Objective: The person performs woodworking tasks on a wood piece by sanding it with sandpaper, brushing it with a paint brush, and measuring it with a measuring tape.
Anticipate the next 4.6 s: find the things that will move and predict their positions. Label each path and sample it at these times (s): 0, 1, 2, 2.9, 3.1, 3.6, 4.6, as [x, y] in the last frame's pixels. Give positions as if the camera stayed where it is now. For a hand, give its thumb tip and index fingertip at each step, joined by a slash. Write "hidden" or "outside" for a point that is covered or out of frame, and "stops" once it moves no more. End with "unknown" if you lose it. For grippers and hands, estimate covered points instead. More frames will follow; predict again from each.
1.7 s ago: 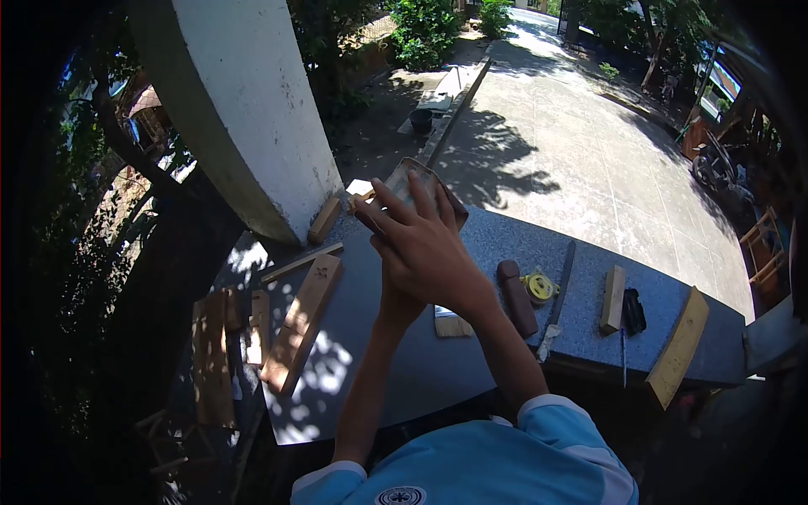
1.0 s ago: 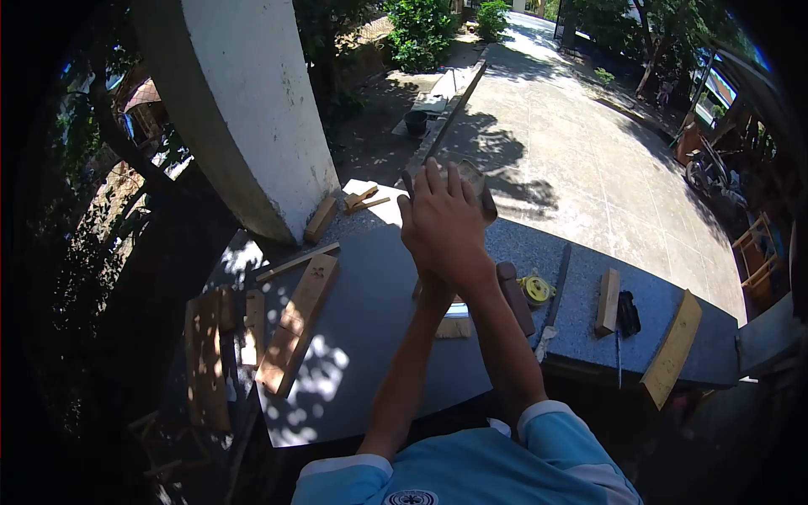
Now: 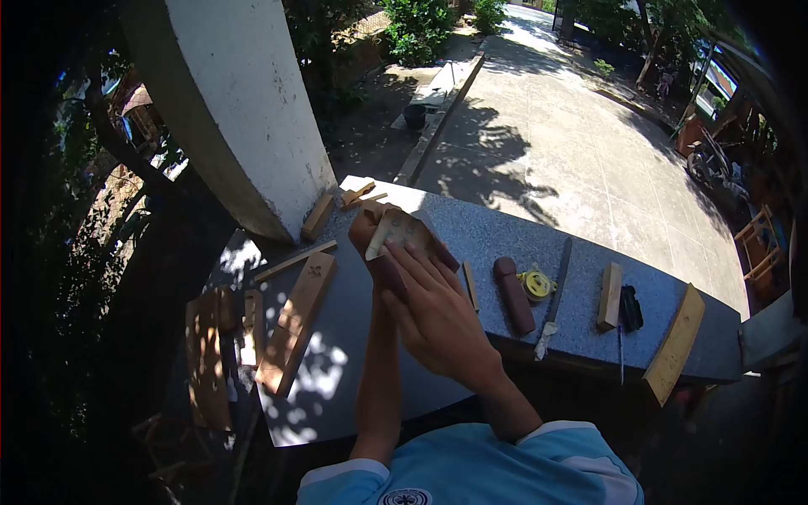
long thin wood strip: hidden [389, 323] [398, 307] [345, 297] [360, 307] [369, 291] [370, 281]
curled brown sandpaper sheet: [400, 240] [517, 265] stops
orange-handled paint brush: hidden [458, 247] [404, 305] [425, 291] [409, 295] [440, 320] [434, 287]
left hand: [396, 215]/[386, 223] [351, 365]/[352, 354] [378, 351]/[371, 332] [354, 311]/[331, 278] [356, 300]/[334, 265] [366, 280]/[368, 254] [349, 253]/[361, 237]
right hand: [394, 296]/[389, 250] [441, 253]/[439, 240] [399, 320]/[388, 306] [419, 303]/[420, 286] [414, 310]/[412, 303] [421, 329]/[420, 327] [423, 303]/[427, 299]

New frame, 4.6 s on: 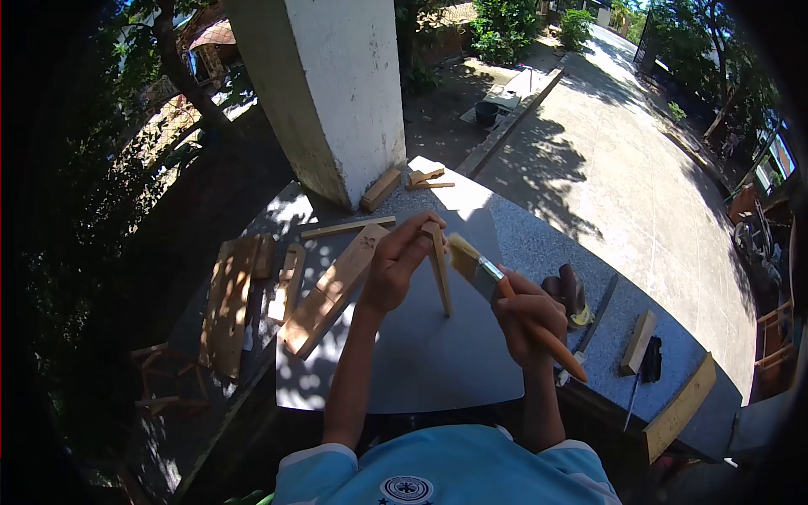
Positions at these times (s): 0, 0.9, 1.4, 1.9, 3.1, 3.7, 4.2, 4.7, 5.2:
long thin wood strip: [441, 270] [452, 274] [452, 279] [456, 319] [446, 311] [449, 270] [445, 261] [443, 246] [437, 248]
orange-handled paint brush: [505, 293] [517, 299] [493, 312] [531, 311] [499, 335] [537, 283] [498, 261] [503, 245] [501, 245]
left hand: [427, 237]/[443, 224] [446, 251]/[445, 232] [448, 256]/[443, 237] [469, 296]/[455, 276] [454, 306]/[433, 289] [449, 256]/[436, 246] [439, 213]/[424, 212] [436, 201]/[441, 188] [421, 197]/[417, 199]
right hand: [491, 306]/[498, 304] [502, 308]/[506, 304] [476, 318]/[478, 318] [512, 337]/[519, 338] [489, 346]/[493, 344] [518, 292]/[526, 289] [489, 268]/[490, 270] [492, 252]/[498, 253] [482, 249]/[487, 249]

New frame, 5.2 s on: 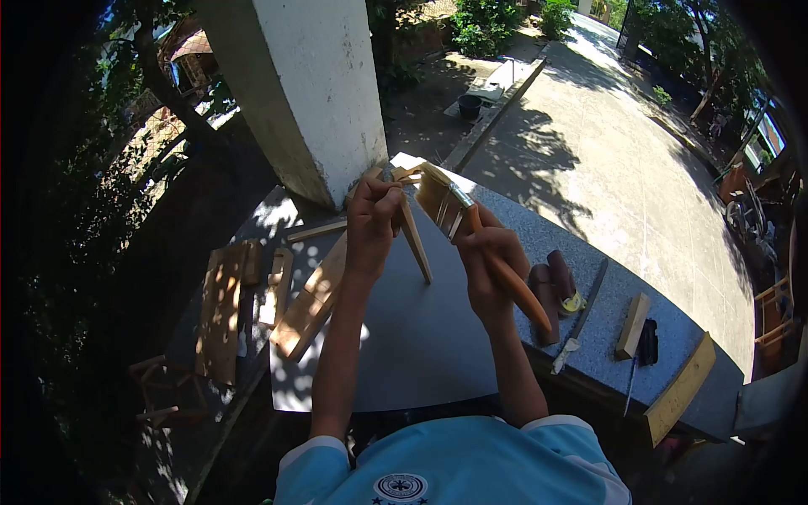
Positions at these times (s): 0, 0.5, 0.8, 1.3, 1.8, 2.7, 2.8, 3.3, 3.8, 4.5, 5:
long thin wood strip: [415, 241] [425, 256] [419, 259] [421, 246] [424, 243] [423, 247] [421, 238] [427, 229] [409, 238] [376, 301] [347, 282]
orange-handled paint brush: [477, 234] [482, 248] [471, 262] [477, 249] [472, 252] [456, 266] [453, 293] [459, 285] [455, 285] [484, 466] [452, 478]
left hand: [396, 192]/[393, 194] [423, 190]/[421, 194] [407, 187]/[413, 189] [403, 179]/[405, 187] [424, 196]/[415, 192] [413, 199]/[415, 179] [414, 199]/[414, 177] [428, 193]/[428, 180] [396, 222]/[418, 221] [382, 278]/[394, 285] [356, 285]/[355, 267]
right hand: [458, 240]/[463, 239] [468, 261]/[476, 263] [460, 264]/[466, 266] [464, 250]/[468, 252] [454, 250]/[457, 247] [445, 273]/[451, 263] [440, 288]/[440, 279] [452, 287]/[436, 275] [453, 295]/[442, 282] [482, 470]/outside [444, 477]/outside

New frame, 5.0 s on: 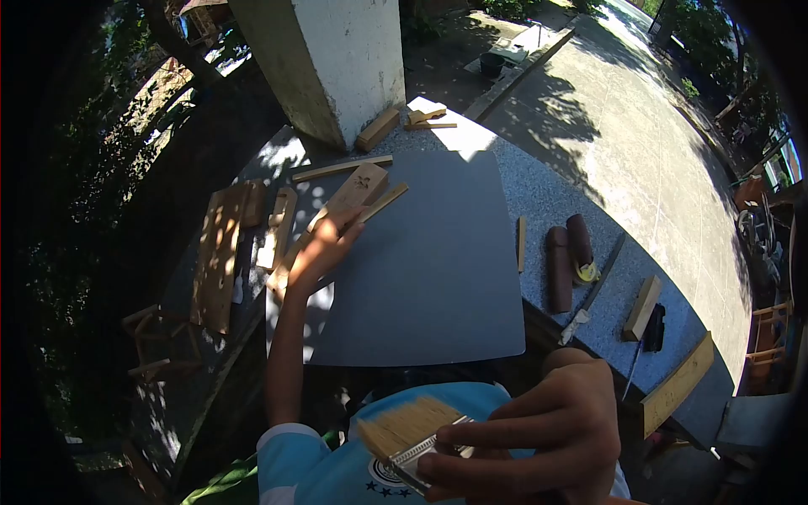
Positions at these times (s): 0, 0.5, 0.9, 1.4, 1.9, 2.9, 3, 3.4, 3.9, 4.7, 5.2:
long thin wood strip: [353, 223] [363, 207] [376, 324] [370, 370] [429, 310] [462, 292] [464, 294] [467, 294] [442, 285] stops
orange-handled paint brush: [467, 467] [467, 409] [469, 257] [375, 307] [437, 210] stops
yellow tape measure: [587, 271] [587, 271] [587, 271] [587, 271] [587, 271] [586, 268] [588, 272] [625, 275] [505, 314] [563, 299] [556, 300]
left hand: [363, 227]/[363, 208] [375, 201]/[381, 185] [385, 324]/[390, 313] [379, 379]/[393, 366] [453, 317]/[464, 303] [462, 303]/[476, 288] [462, 302]/[476, 290] [470, 300]/[481, 285] [472, 312]/[476, 297] [372, 288]/[369, 282] [378, 287]/[375, 281]
right hand: [459, 467]/outside [440, 401]/[414, 378] [458, 267]/[459, 243] [384, 271]/[385, 264] [433, 208]/[445, 195] [577, 287]/[590, 258] [583, 289]/[596, 265] [620, 292]/[630, 269] [509, 334]/[501, 302] [567, 298]/[568, 293] [558, 298]/[561, 293]

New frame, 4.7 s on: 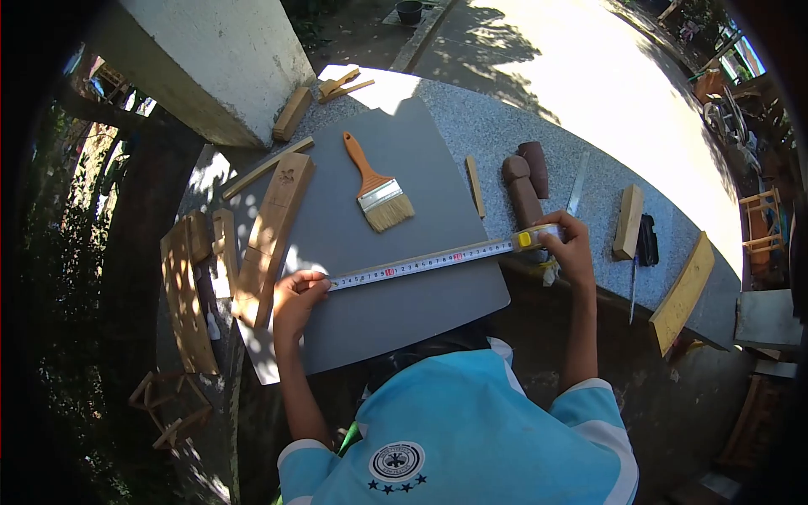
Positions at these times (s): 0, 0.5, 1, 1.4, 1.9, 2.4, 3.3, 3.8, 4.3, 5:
yellow tape measure: [535, 239] [528, 241] [495, 249] [507, 237] [503, 231] [491, 236] [497, 241] [498, 234] [494, 237] [480, 273]
left hand: [327, 283]/[324, 278] [334, 281]/[329, 275] [305, 277]/[303, 274] [303, 276]/[304, 272] [304, 279]/[304, 274] [305, 281]/[300, 271] [305, 282]/[305, 277] [306, 281]/[306, 277] [307, 280]/[307, 277] [288, 278]/[288, 272]
right hand: [540, 236]/[540, 229] [530, 239]/[532, 231] [497, 249]/[498, 241] [510, 236]/[509, 228] [508, 230]/[505, 223] [496, 236]/[494, 226] [499, 240]/[499, 231] [502, 232]/[501, 224] [497, 235]/[495, 226] [489, 275]/[486, 265]

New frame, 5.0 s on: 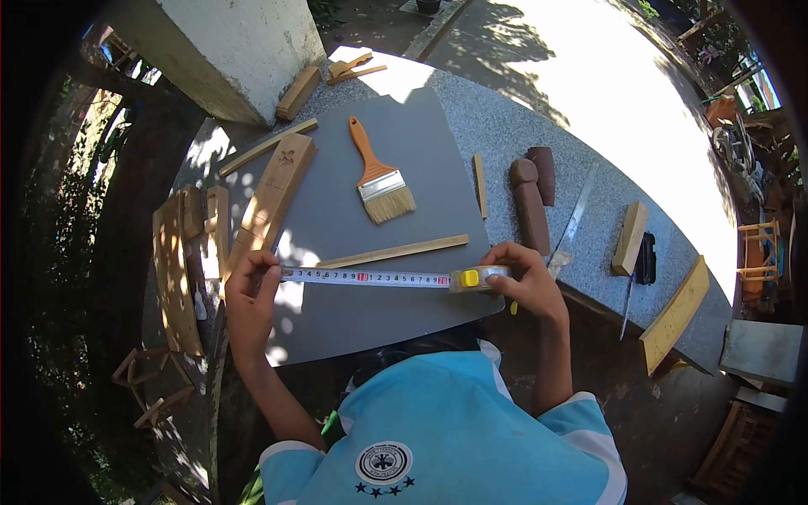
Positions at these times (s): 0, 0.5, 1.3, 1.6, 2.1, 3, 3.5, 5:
long thin wood strip: [383, 254] [383, 254] [441, 200] [419, 189] [404, 195] [341, 216] [326, 230] [319, 221]
yellow tape measure: [480, 279] [453, 318] [474, 305] [454, 300] [439, 295] [392, 284] [425, 308] [441, 323]
left hand: [280, 267]/[280, 261] [436, 234]/[437, 230] [420, 222]/[437, 194] [400, 215]/[417, 183] [390, 211]/[412, 180] [290, 168]/[304, 144] [228, 169]/[235, 158] [213, 167]/[221, 157]
right hand: [489, 281]/[485, 270] [452, 320]/[426, 298] [492, 278]/[448, 254] [466, 282]/[426, 254] [446, 285]/[411, 249] [369, 291]/[366, 246] [405, 318]/[415, 284] [433, 314]/[419, 296]

